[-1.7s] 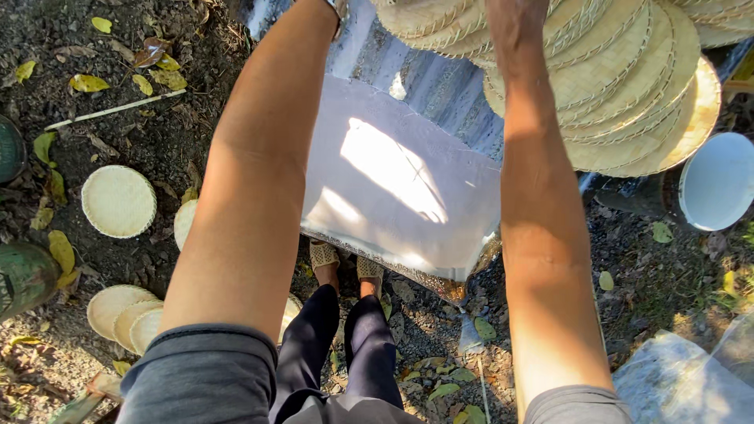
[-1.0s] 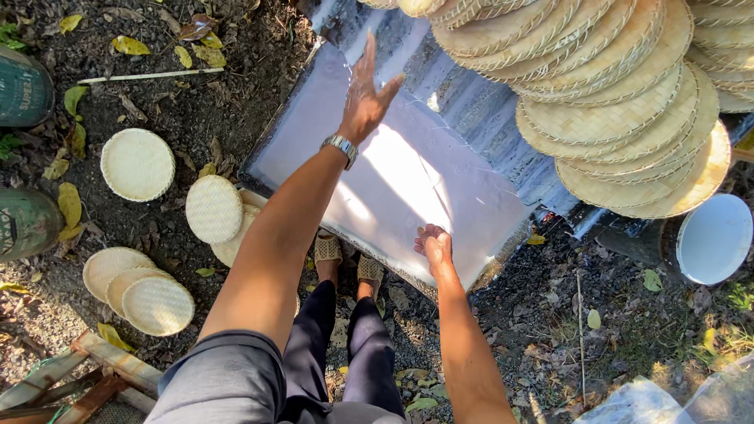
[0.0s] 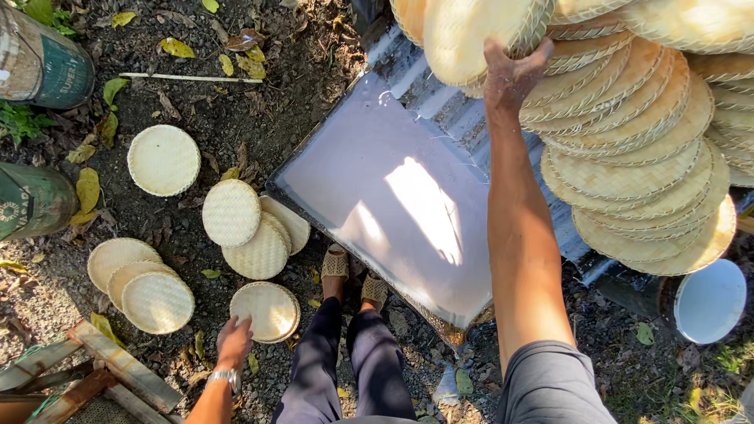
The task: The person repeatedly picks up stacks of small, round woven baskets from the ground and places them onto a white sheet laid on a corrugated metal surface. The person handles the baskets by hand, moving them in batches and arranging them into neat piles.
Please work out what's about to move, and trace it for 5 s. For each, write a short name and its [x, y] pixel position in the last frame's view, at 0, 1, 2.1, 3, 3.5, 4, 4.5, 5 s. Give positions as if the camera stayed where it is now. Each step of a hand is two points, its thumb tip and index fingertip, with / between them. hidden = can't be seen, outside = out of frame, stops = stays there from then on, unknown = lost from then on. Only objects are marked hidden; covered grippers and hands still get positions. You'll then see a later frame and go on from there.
bunch of tan woven baskets: [485, 33] outside hidden hidden hidden hidden hidden hidden
left hand: [251, 315]/[238, 313] [234, 332]/[225, 326] outside outside outside outside outside [143, 322]/[130, 324]
right hand: [490, 42]/[523, 32] [510, 255]/[535, 250] [529, 410]/[531, 405] [472, 422]/[484, 415] [463, 378]/[477, 369] [448, 343]/[464, 335] [369, 338]/[389, 328] [235, 300]/[249, 284]

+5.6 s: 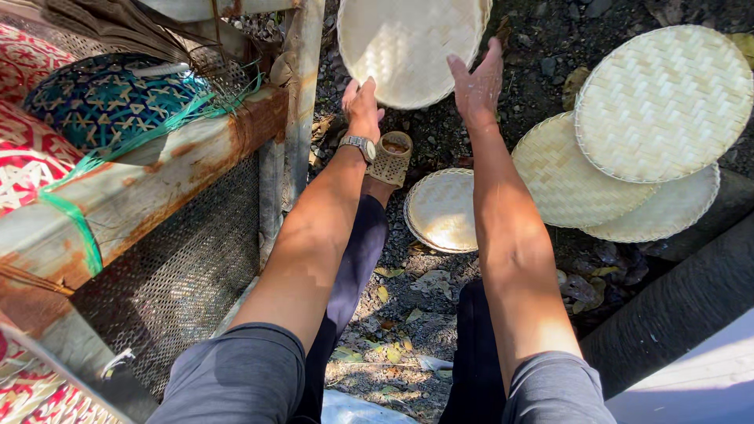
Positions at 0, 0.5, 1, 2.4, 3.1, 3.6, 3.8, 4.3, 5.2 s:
stack of round woven baskets: [410, 42] [426, 0] [442, 15] [522, 99] [487, 117] [496, 124] [489, 123] [464, 139] [476, 134]
stack of small woven baskets: [450, 211] [450, 211] [450, 211] [450, 211] [450, 211] [450, 211] [450, 211] [450, 211] [579, 257]
pair of round woven baskets: [630, 132] [630, 132] [630, 132] [584, 170] [592, 149] [489, 103] [481, 102] hidden hidden
round woven basket: [660, 203] [660, 203] [660, 203] [660, 203] [660, 203] [660, 203] [633, 182] [529, 223] [569, 262]
left hand: [372, 79]/[361, 78] [385, 29]/[372, 29] [405, 19]/[385, 16] [466, 84]/[439, 41] [452, 112]/[414, 64] [449, 118]/[394, 74] [445, 114]/[396, 79] [414, 98]/[412, 92] [421, 130]/[368, 91]

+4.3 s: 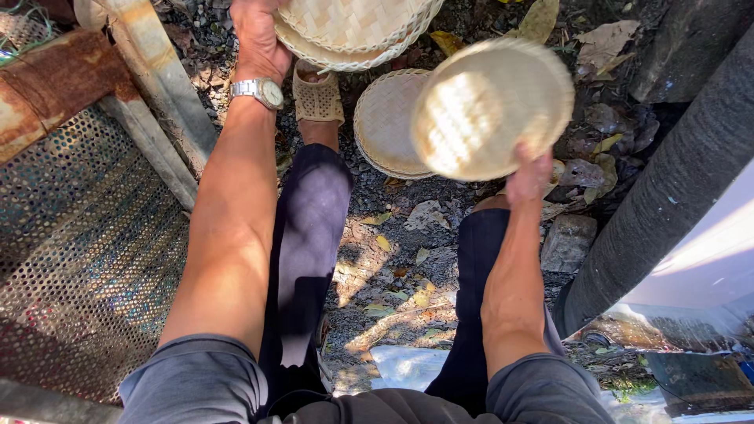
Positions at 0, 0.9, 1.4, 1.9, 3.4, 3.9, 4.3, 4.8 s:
stack of round woven baskets: [353, 21] outside [321, 45] outside outside hidden hidden hidden
stack of small woven baskets: [398, 124] [546, 126] [720, 124] outside outside outside outside outside
round woven basket: [492, 110] [537, 137] hidden hidden hidden hidden hidden hidden
left hand: outside [278, 23]/outside [242, 91]/[171, 60] outside outside unknown
right hand: [519, 140]/[534, 123] [564, 173]/[594, 155] outside outside outside outside outside outside

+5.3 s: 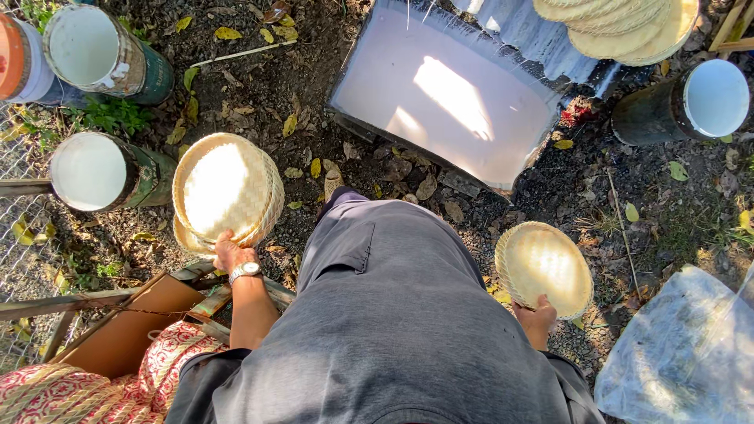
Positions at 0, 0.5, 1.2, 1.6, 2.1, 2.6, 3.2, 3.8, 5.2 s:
stack of round woven baskets: [226, 194] [195, 136] [349, 49] [413, 74] [431, 108] [427, 109] [416, 113] [406, 102] [395, 101]
stack of small woven baskets: [543, 271] [496, 269] [516, 219] [518, 188] [500, 158] [485, 148] [471, 134] [471, 146] [476, 137]
left hand: [228, 232]/[223, 246] [193, 178]/[186, 184] [314, 65]/[297, 56] [384, 67]/[373, 56] [407, 94]/[402, 87] [408, 96]/[405, 94] [394, 98]/[393, 99] [381, 85]/[371, 78] [371, 95]/[362, 89]
right hand: [536, 297]/[531, 292] [492, 294]/[488, 288] [512, 241]/[521, 243] [506, 209]/[529, 221] [481, 170]/[507, 180] [475, 159]/[493, 165] [462, 145]/[476, 150] [462, 163]/[462, 166] [451, 144]/[451, 148]

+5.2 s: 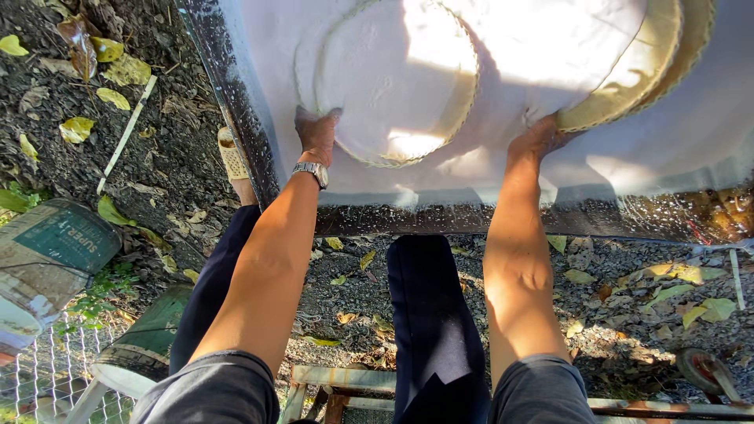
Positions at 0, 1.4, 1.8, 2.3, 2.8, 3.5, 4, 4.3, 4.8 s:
stack of round woven baskets: [391, 82] [381, 148] [388, 155] [534, 173] hidden hidden hidden hidden hidden
stack of small woven baskets: [613, 53] [601, 136] [676, 189] [698, 387] outside hidden hidden hidden hidden
left hand: [339, 112]/[318, 101] [328, 180]/[287, 151] [323, 200]/[263, 143] [417, 224]/[376, 83] unknown
right hand: [549, 99]/[548, 96] [592, 171]/[680, 163] [717, 285]/outside [727, 407]/[706, 383] unknown

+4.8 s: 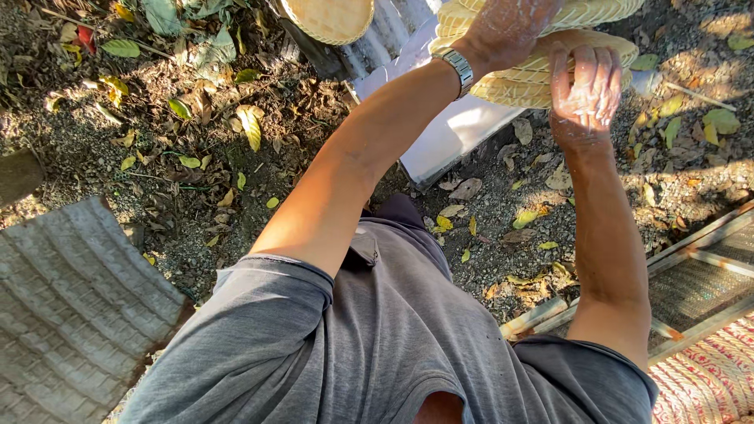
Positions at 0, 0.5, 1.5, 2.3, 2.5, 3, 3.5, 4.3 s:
stack of round woven baskets: [548, 12] outside outside outside outside outside outside outside
stack of small woven baskets: [548, 71] [536, 58] [542, 42] [509, 25] [514, 10] outside outside outside
left hand: [558, 44]/outside [544, 32]/outside [558, 27]/outside [518, 21]/outside outside outside outside outside
right hand: [567, 76]/[564, 54] [544, 62]/[544, 43] [561, 56]/[554, 28] [528, 50]/[522, 16] [541, 31]/outside outside outside outside

